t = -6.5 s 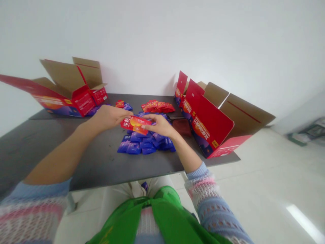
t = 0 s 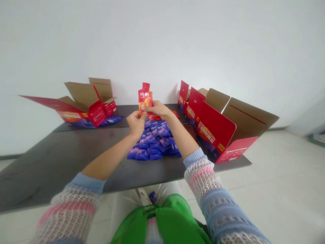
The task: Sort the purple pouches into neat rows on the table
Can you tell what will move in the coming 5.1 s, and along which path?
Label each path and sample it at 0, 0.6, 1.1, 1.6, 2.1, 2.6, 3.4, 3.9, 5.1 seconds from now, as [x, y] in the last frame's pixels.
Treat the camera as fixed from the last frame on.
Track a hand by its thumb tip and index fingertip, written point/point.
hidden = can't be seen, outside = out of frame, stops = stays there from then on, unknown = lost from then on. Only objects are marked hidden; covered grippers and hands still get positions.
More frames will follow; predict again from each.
red and orange pouch: [145, 100] [146, 107] [151, 116] [148, 119] [152, 120] [153, 125] [151, 121] [148, 127] [145, 133]
left hand: [145, 113]/[145, 117] [146, 115]/[146, 121] [149, 122]/[149, 129] [150, 128]/[148, 131] [152, 127]/[151, 130] [152, 126]/[147, 132] [150, 124]/[149, 130] [144, 117]/[142, 121] [138, 117]/[137, 125]
right hand: [139, 107]/[144, 108] [147, 113]/[152, 123] [148, 120]/[153, 130] [147, 125]/[153, 133] [149, 122]/[152, 129] [153, 119]/[155, 124] [158, 121]/[153, 127] [153, 129]/[154, 139] [149, 130]/[155, 142]

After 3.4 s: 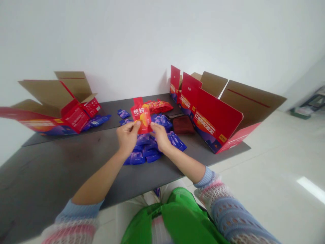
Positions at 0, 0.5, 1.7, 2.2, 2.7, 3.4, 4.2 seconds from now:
red and orange pouch: [142, 118] [138, 127] [136, 133] [162, 113] [159, 103] [159, 102] [156, 104]
left hand: [140, 122]/[141, 130] [131, 115]/[130, 120] [124, 115]/[124, 126] unknown
right hand: [150, 118]/[145, 125] [145, 128]/[148, 139] [140, 131]/[149, 142] [165, 108]/[168, 115] [159, 96]/[160, 101] stops

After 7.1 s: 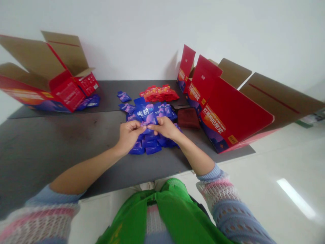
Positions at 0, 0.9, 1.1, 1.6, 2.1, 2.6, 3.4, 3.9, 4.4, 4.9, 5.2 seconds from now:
purple pouch: [145, 117] [146, 124] [145, 129] [146, 138] [157, 135] [182, 112] [154, 122] [150, 126] [150, 126] hidden hidden
purple pouch: [89, 103] [89, 103] [89, 103] [89, 103] [89, 103] [89, 103] [89, 103] [89, 103] [88, 100] [91, 107] [99, 101]
left hand: [146, 126]/[140, 132] [144, 123]/[138, 133] [143, 126]/[137, 137] [145, 132]/[137, 144] [152, 134]/[149, 140] [123, 126]/[128, 136] [125, 118]/[123, 126] [95, 109]/[86, 108] [93, 108]/[79, 104] [87, 113]/[81, 113] [96, 109]/[95, 107]
right hand: [143, 127]/[154, 132] [141, 131]/[153, 138] [142, 125]/[156, 138] [148, 119]/[159, 130] [151, 116]/[163, 127] [184, 92]/[186, 107] [153, 110]/[156, 105] [147, 127]/[147, 124] [154, 120]/[151, 121] [149, 122]/[146, 123] [148, 121]/[146, 124]

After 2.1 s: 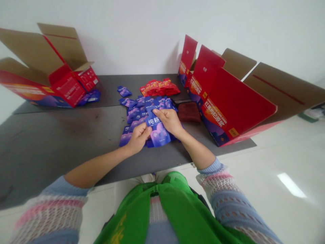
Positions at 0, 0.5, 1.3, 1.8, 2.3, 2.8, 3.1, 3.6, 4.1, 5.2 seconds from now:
purple pouch: [157, 128] [182, 105] [155, 116] [152, 121] stops
purple pouch: [89, 98] [89, 98] [89, 98] [89, 98] [89, 95] [91, 101] [100, 95] [152, 106] [159, 108] [149, 106]
left hand: [153, 127]/[150, 134] [124, 120]/[129, 130] [126, 113]/[124, 121] [96, 104]/[87, 103] [94, 104]/[80, 99] [89, 108]/[83, 108] [97, 104]/[96, 102] [145, 111]/[146, 108] [151, 107]/[148, 115] [154, 122]/[152, 116]
right hand: [151, 109]/[163, 121] [184, 84]/[186, 101] [153, 104]/[157, 99] [148, 121]/[148, 118] [154, 114]/[152, 115] [150, 115]/[146, 117] [148, 115]/[147, 117] [151, 109]/[154, 101] [151, 110]/[155, 109] [152, 116]/[149, 115]

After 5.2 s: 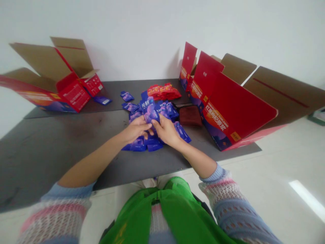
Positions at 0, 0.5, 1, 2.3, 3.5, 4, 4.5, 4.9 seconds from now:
purple pouch: [149, 110] [145, 114] [148, 113] [161, 121] [177, 111] [166, 113] [164, 110] [164, 110]
left hand: [155, 126]/[153, 120] [150, 130]/[146, 127] [153, 123]/[154, 123] [156, 131]/[146, 139] unknown
right hand: [153, 119]/[150, 119] [148, 124]/[148, 117] [149, 124]/[153, 113] [161, 109]/[167, 120] [176, 105]/[178, 109] [169, 111]/[172, 109] [179, 104]/[179, 108] [183, 101]/[182, 105]

